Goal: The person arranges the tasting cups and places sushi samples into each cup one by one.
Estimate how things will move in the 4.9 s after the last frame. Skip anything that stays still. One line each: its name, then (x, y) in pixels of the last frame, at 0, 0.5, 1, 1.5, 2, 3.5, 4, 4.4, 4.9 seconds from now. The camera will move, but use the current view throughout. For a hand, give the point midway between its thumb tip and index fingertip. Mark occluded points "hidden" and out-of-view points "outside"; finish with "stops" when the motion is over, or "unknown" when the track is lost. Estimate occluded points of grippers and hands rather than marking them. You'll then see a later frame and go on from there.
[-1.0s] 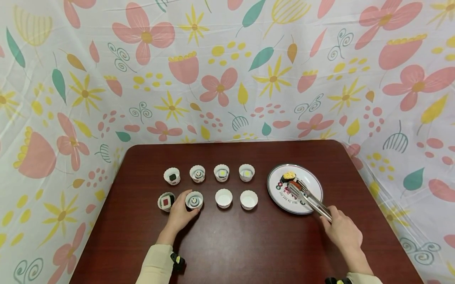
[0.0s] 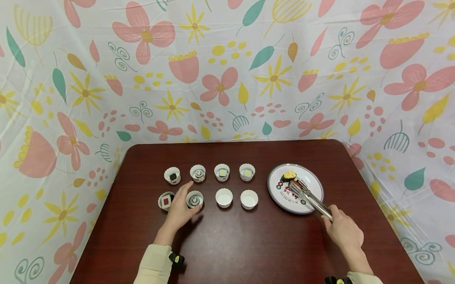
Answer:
metal tongs: (311, 199) (312, 198) (312, 198) (312, 197) (310, 197) (282, 194) (266, 194) (256, 195) (244, 200)
sushi with red roe topping: (299, 185) (300, 185) (299, 184) (297, 183) (295, 183) (265, 181) (249, 183) (238, 185) (225, 192)
left hand: (204, 193) (214, 192) (228, 193) (234, 196) stops
right hand: (335, 215) (336, 214) (336, 214) (335, 213) (334, 213) (306, 205) (290, 206) (280, 206) (268, 211)

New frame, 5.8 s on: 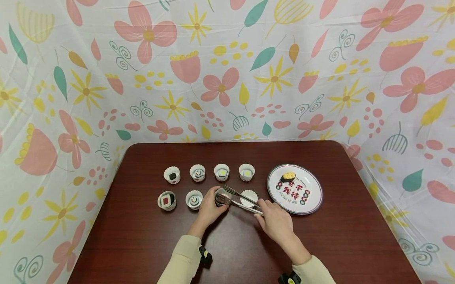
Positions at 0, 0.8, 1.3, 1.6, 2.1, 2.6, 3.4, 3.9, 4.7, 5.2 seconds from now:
metal tongs: (241, 201) (250, 197) (266, 190) (281, 189) (299, 190) (303, 190) (301, 192) stops
right hand: (265, 211) (273, 206) (288, 201) (302, 200) (321, 201) stops

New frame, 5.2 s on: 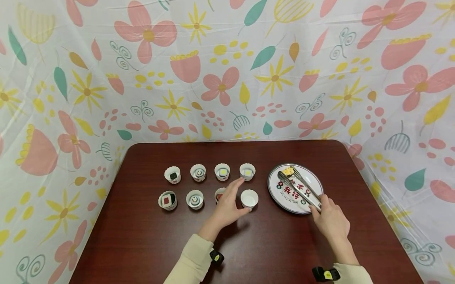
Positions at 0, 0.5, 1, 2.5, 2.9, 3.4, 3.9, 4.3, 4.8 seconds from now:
metal tongs: (301, 189) (297, 192) (294, 193) (273, 204) (271, 206) (271, 206) (273, 205) (278, 200) (286, 195)
sushi with yellow topping: (288, 173) (283, 174) (280, 176) (254, 191) (252, 193) (251, 193) (251, 196) stops
right hand: (323, 202) (319, 204) (317, 206) (297, 218) (295, 219) (293, 219) (296, 217) (300, 214) (308, 209)

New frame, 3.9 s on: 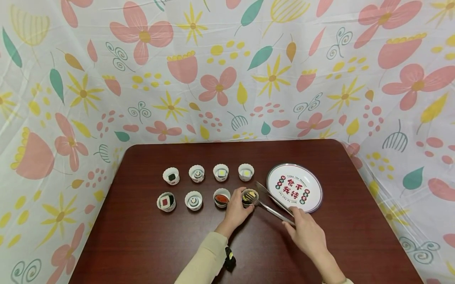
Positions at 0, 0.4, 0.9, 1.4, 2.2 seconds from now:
metal tongs: (272, 205) (277, 200) (285, 195) (298, 194) (309, 202)
right hand: (295, 216) (299, 214) (307, 209) (320, 212) (329, 218)

